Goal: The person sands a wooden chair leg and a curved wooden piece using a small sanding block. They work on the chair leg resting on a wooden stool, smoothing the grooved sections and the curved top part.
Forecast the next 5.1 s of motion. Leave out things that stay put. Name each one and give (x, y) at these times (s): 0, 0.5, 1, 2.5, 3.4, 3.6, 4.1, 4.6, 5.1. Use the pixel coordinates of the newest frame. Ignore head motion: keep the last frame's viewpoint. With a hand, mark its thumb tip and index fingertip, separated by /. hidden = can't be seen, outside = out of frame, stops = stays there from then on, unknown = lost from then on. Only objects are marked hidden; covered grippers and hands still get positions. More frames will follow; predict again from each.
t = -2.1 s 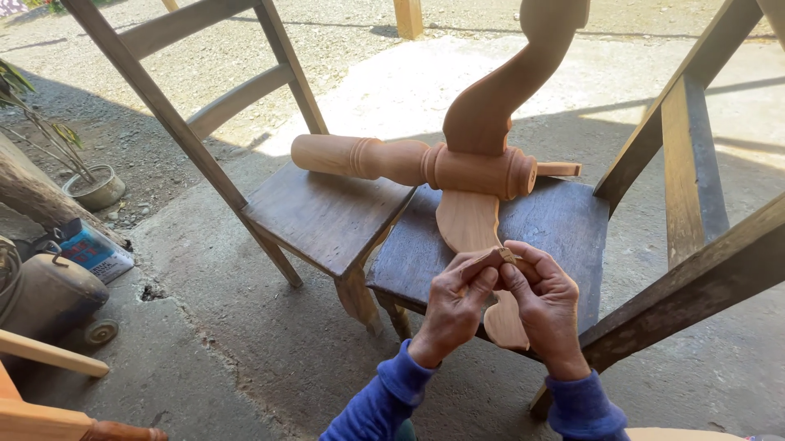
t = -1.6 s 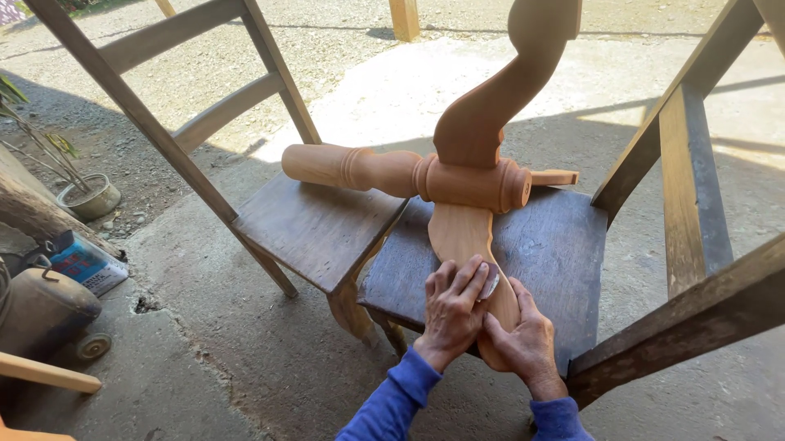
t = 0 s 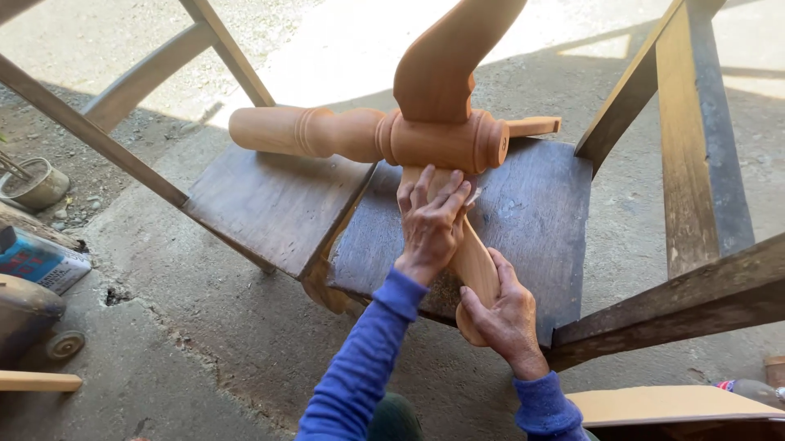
small piece of sandpaper: (471, 196) (473, 223) (454, 206) (432, 237) hidden hidden hidden hidden hidden
left hand: (469, 201)/(467, 183) (468, 228)/(474, 214) (452, 216)/(458, 205) (432, 236)/(435, 233) (403, 215)/(405, 206) (403, 182)/(402, 179) (412, 209)/(411, 210) (409, 218)/(408, 212) (403, 191)/(403, 189)

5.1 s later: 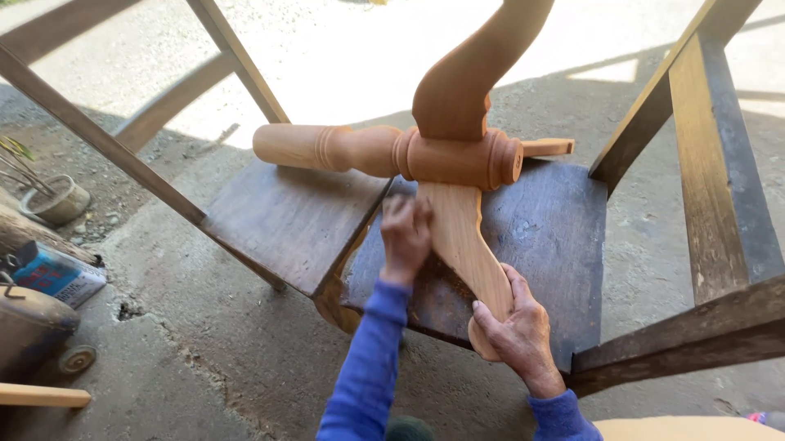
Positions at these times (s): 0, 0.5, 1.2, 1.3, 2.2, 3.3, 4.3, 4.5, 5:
turned wooden pedestal with curved legs: (444, 159) (443, 155) (445, 152) (443, 152) (445, 153) (449, 166) (456, 151) (455, 152) (470, 154)
left hand: (426, 205)/(425, 204) (417, 197)/(417, 194) (419, 212)/(419, 211) (420, 198)/(420, 197) (428, 209)/(430, 215) (493, 333)/(492, 323) (511, 296)/(513, 270) (489, 251)/(484, 230) (493, 305)/(512, 291)
right hand: (479, 306)/(504, 263) (477, 303)/(504, 261) (478, 302)/(504, 260) (477, 300)/(503, 258) (479, 294)/(506, 256) (484, 279)/(475, 270) (542, 257)/(498, 254) (548, 260)/(506, 257) (556, 277)/(541, 270)

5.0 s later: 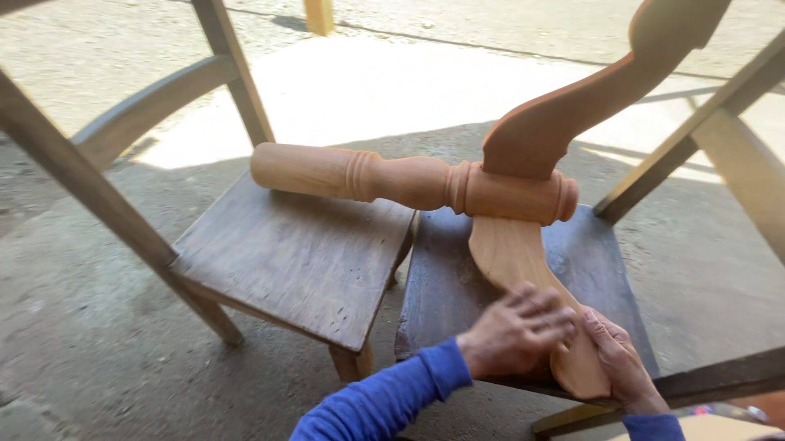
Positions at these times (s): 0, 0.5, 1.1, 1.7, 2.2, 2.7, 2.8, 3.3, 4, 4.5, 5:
turned wooden pedestal with curved legs: (505, 194) (519, 205) (503, 213) (503, 213) (503, 213) (503, 213) (503, 213) (503, 213) (502, 216) stops
small piece of sandpaper: hidden hidden hidden (508, 286) (530, 326) (513, 351) (519, 360) (439, 195) (447, 184) (440, 181) (445, 187)
left hand: (547, 342)/(568, 329) (520, 282)/(526, 270) (537, 305)/(539, 298) (501, 262)/(516, 272) (549, 336)/(539, 318) (558, 377)/(535, 365) (557, 407)/(526, 378) (448, 206)/(439, 194) (450, 196)/(445, 179) (442, 219)/(441, 182) (449, 193)/(447, 181)
right hand: (590, 314)/(566, 306) (628, 334)/(587, 328) (681, 358)/(581, 318) (586, 338)/(581, 319) (541, 329)/(532, 311) (506, 311)/(482, 313) (513, 320)/(492, 318) (506, 246)/(539, 225) (509, 196)/(557, 186) stops

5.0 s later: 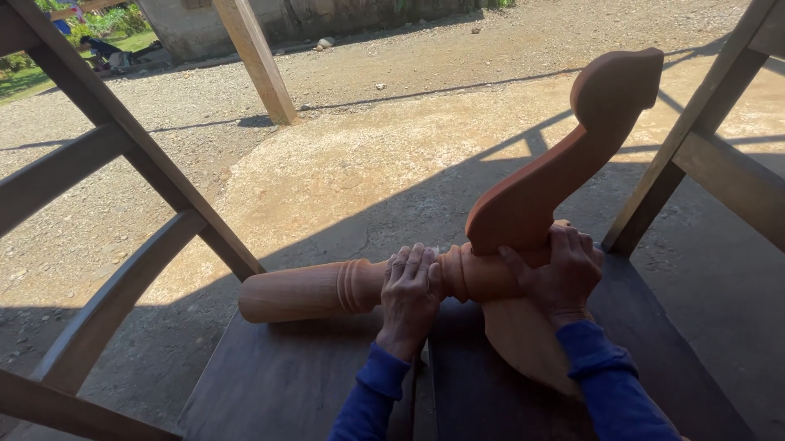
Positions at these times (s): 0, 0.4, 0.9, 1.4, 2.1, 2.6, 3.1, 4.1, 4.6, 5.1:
turned wooden pedestal with curved legs: (497, 272) (497, 271) (502, 264) (512, 303) (502, 322) (502, 317) (499, 315) (496, 314) (500, 316) (504, 313)
small piece of sandpaper: (429, 257) (423, 239) (425, 238) (421, 272) (404, 308) (406, 300) (404, 303) (423, 294) (429, 283) (414, 294)
left hand: (436, 264)/(429, 249) (429, 232)/(432, 244) (444, 242)/(432, 248) (438, 264)/(433, 275) (412, 301)/(414, 280) (409, 298)/(411, 279) (410, 304)/(408, 281) (435, 301)/(431, 287) (443, 276)/(440, 267) (456, 271)/(445, 299)
right hand: (502, 248)/(545, 227) (503, 248)/(543, 225) (566, 224)/(556, 225) (590, 259)/(572, 252) (551, 274)/(587, 222) (510, 274)/(533, 245) (505, 274)/(530, 243) (501, 273)/(525, 243) (504, 280)/(529, 249) (515, 277)/(540, 245)

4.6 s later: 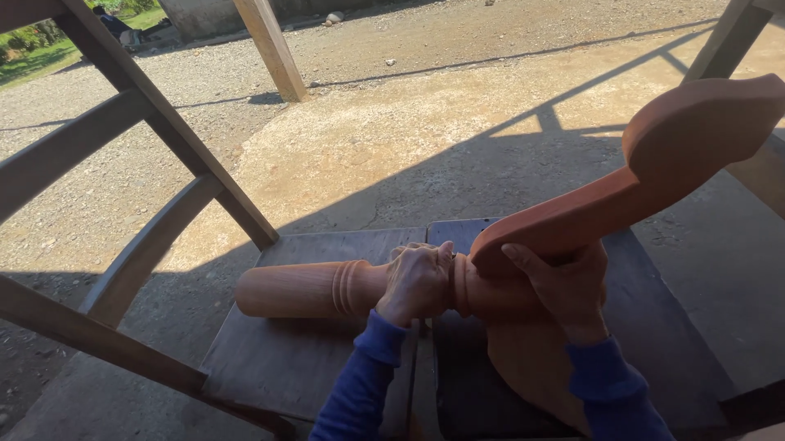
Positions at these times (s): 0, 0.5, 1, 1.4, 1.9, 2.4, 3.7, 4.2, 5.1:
turned wooden pedestal with curved legs: (505, 285) (510, 282) (510, 284) (504, 289) (505, 300) (523, 283) (526, 290) (532, 292) (525, 288)
small piece of sandpaper: (437, 252) (422, 263) (406, 274) (388, 283) (366, 333) hidden hidden (327, 279) (333, 277)
left hand: (451, 246)/(448, 238) (464, 241)/(452, 269) (408, 282)/(402, 260) (391, 295)/(382, 276) (369, 347)/(362, 330) (379, 257)/(375, 250) (393, 263)/(389, 276) (352, 292)/(344, 270) (326, 292)/(320, 275)
right hand: (511, 250)/(538, 220) (522, 247)/(550, 217) (521, 245)/(545, 219) (522, 246)/(546, 222) (543, 277)/(618, 262) (398, 321)/(401, 254) (397, 320)/(407, 267) (387, 313)/(392, 270) (388, 307)/(386, 273)

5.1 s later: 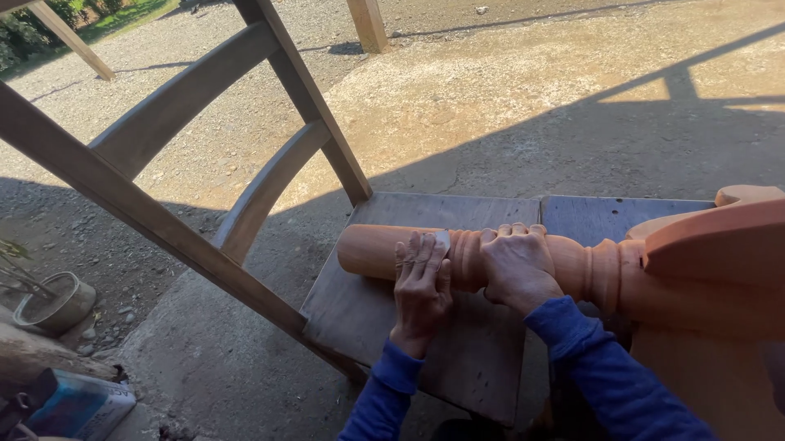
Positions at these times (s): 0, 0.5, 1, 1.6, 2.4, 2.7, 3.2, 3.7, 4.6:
small piece of sandpaper: (439, 243) (377, 238) (382, 239) hidden hidden hidden hidden hidden hidden
left hand: (432, 257)/(425, 239) (363, 230)/(379, 234) (382, 222)/(374, 224) (487, 198)/(468, 225) (380, 197)/(380, 223) (384, 206)/(387, 230) (356, 198)/(363, 223) (402, 186)/(392, 212) (392, 201)/(380, 217)
right hand: (494, 282)/(496, 246) (495, 286)/(502, 244) (492, 287)/(498, 249) (502, 290)/(520, 237) (511, 292)/(529, 239) (511, 291)/(524, 235) (510, 288)/(517, 229) (504, 291)/(518, 230) (497, 288)/(522, 231)

